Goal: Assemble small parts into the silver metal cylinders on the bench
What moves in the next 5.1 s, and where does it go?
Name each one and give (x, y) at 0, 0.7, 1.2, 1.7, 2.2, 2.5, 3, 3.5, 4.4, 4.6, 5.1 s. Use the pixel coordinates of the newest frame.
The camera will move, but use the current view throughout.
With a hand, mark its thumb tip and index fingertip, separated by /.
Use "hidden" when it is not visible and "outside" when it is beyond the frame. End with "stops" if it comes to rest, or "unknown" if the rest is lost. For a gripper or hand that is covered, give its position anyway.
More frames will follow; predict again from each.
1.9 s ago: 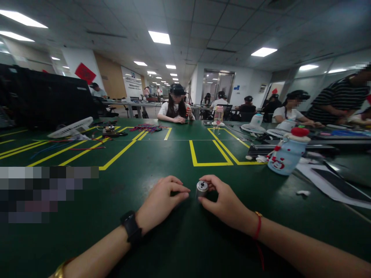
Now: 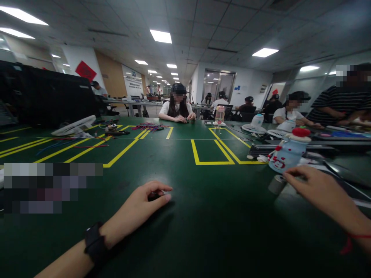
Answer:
silver metal cylinder: (277, 185) (277, 185) (211, 183) (196, 188) (206, 183) (258, 176) (269, 178) (283, 180) (283, 180) (279, 180) (196, 186)
small dark metal gear: (282, 177) (245, 175) (215, 174) (197, 182) (192, 195) (190, 195) (190, 195) (239, 161) hidden hidden (195, 182)
left hand: (172, 195)/(173, 191) (171, 196)/(173, 191) (171, 196)/(173, 192) (196, 178)/(197, 176) (192, 195)/(194, 192) (180, 191)/(181, 179) (168, 193)/(171, 187) (166, 192)/(168, 188) (166, 193)/(169, 189) (167, 194)/(168, 189) (169, 192)/(171, 186)
right hand: (282, 174)/(283, 174) (282, 180)/(280, 174) (217, 185)/(211, 168) (196, 198)/(196, 171) (208, 188)/(206, 169) (256, 179)/(258, 165) (250, 184)/(252, 167) (243, 164)/(240, 161) (287, 173)/(285, 166) (280, 179)/(278, 170) (195, 192)/(188, 177)

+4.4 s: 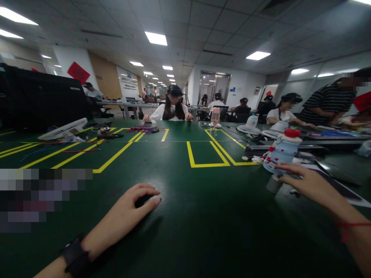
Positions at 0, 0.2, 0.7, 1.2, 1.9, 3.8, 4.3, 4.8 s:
silver metal cylinder: (274, 183) (273, 183) (188, 193) (189, 190) (273, 182) (275, 186) (199, 190) (191, 193)
small dark metal gear: hidden hidden (188, 187) (185, 181) (184, 201) hidden hidden (192, 184)
left hand: (159, 201)/(162, 195) (160, 201)/(161, 196) (162, 199)/(164, 193) (183, 179)/(186, 182) (164, 193)/(167, 190) (163, 196)/(164, 198) (161, 195)/(163, 198) (190, 180)/(191, 181)
right hand: (280, 175)/(279, 167) (274, 181)/(272, 171) (189, 198)/(181, 182) (189, 201)/(188, 182) (272, 182)/(274, 172) (282, 179)/(280, 168) (206, 190)/(198, 176) (191, 202)/(192, 175)

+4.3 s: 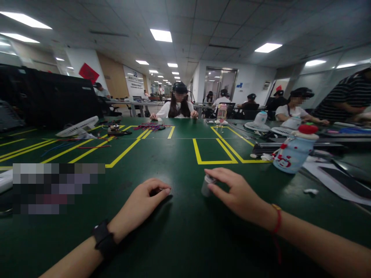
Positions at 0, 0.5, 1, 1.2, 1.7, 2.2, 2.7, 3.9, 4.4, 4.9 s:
silver metal cylinder: (208, 185) (199, 188) (216, 182) (263, 178) (284, 183) (284, 183) (284, 183) (202, 187) (263, 174) (284, 182)
small dark metal gear: hidden (201, 178) (192, 194) (192, 194) (192, 194) (272, 163) hidden (194, 185) (193, 195) (193, 195)
left hand: (171, 188)/(172, 191) (200, 175)/(200, 176) (189, 191)/(192, 184) (171, 186)/(173, 179) (170, 192)/(173, 188) (172, 194)/(174, 192) (172, 195)/(174, 193) (194, 185)/(195, 186) (177, 190)/(179, 184) (173, 193)/(176, 187)
right hand: (216, 185)/(207, 171) (199, 196)/(201, 170) (219, 188)/(221, 168) (261, 181)/(264, 169) (217, 195)/(211, 181) (272, 166)/(273, 165) (290, 174)/(288, 165) (203, 194)/(201, 173) (264, 175)/(264, 163) (285, 181)/(285, 172)

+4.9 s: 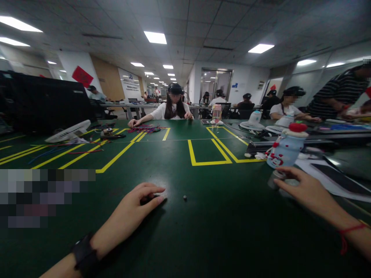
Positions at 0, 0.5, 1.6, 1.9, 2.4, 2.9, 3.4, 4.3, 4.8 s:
silver metal cylinder: (276, 180) (279, 181) (279, 181) (279, 181) (267, 176) (191, 189) (193, 189) hidden hidden
small dark metal gear: (185, 198) (185, 198) (285, 172) (285, 170) (244, 176) (191, 182) (182, 187) (184, 199) (232, 164)
left hand: (163, 197)/(167, 191) (165, 198)/(168, 193) (168, 199)/(170, 196) (167, 200)/(169, 196) (167, 200)/(170, 197) (172, 196)/(174, 190) (183, 187)/(185, 187) (156, 192)/(159, 189) (155, 189)/(155, 177)
right hand: (276, 180)/(277, 170) (277, 178)/(285, 163) (288, 171)/(289, 171) (285, 169)/(286, 169) (268, 175)/(267, 166) (192, 197)/(189, 174) (195, 199)/(193, 176) (250, 183)/(253, 164) (237, 169)/(235, 167)

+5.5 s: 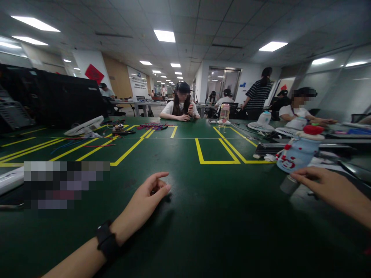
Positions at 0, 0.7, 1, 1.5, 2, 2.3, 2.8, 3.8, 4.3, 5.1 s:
silver metal cylinder: (289, 185) (203, 188) (204, 188) (205, 188) (286, 182) (291, 181) (291, 181) (264, 180) (203, 186) (248, 178)
small dark metal gear: (292, 175) (203, 182) (205, 180) (196, 192) (196, 194) (196, 194) (241, 167) (215, 175) (202, 179) (198, 195)
left hand: (170, 184)/(170, 175) (173, 185)/(175, 183) (204, 176)/(204, 177) (197, 191)/(198, 192) (168, 188)/(169, 186) (169, 190)/(170, 186) (169, 189)/(170, 187) (174, 190)/(174, 189) (191, 182)/(192, 177) (179, 186)/(181, 178)
right hand: (294, 176)/(292, 175) (202, 196)/(196, 177) (203, 197)/(202, 172) (206, 197)/(202, 174) (281, 186)/(283, 172) (267, 182)/(272, 164) (246, 171)/(244, 171) (266, 179)/(262, 168) (202, 197)/(202, 167) (249, 181)/(246, 166)

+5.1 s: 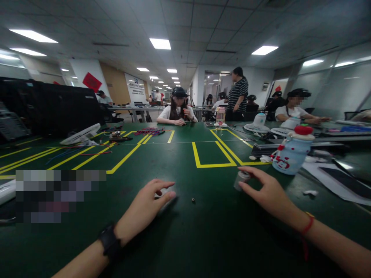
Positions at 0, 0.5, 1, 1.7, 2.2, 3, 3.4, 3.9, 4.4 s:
silver metal cylinder: (241, 181) (278, 185) (278, 185) (278, 185) (278, 185) (196, 194) (197, 191) (201, 192) (283, 183)
small dark metal gear: (193, 201) (193, 201) (226, 171) (281, 176) (284, 176) (198, 187) (198, 184) (191, 199) (191, 199)
left hand: (174, 191)/(176, 183) (164, 197)/(166, 190) (164, 197)/(167, 194) (165, 199)/(168, 196) (166, 199)/(169, 196) (166, 198)/(170, 200) (198, 183)/(201, 182) (190, 198)/(194, 195) (168, 198)/(173, 192)
right hand: (243, 183)/(240, 169) (258, 188)/(258, 171) (231, 175)/(229, 173) (282, 176)/(283, 176) (285, 175)/(286, 177) (201, 198)/(192, 182) (197, 202)/(195, 181) (202, 198)/(199, 178) (281, 184)/(282, 172)

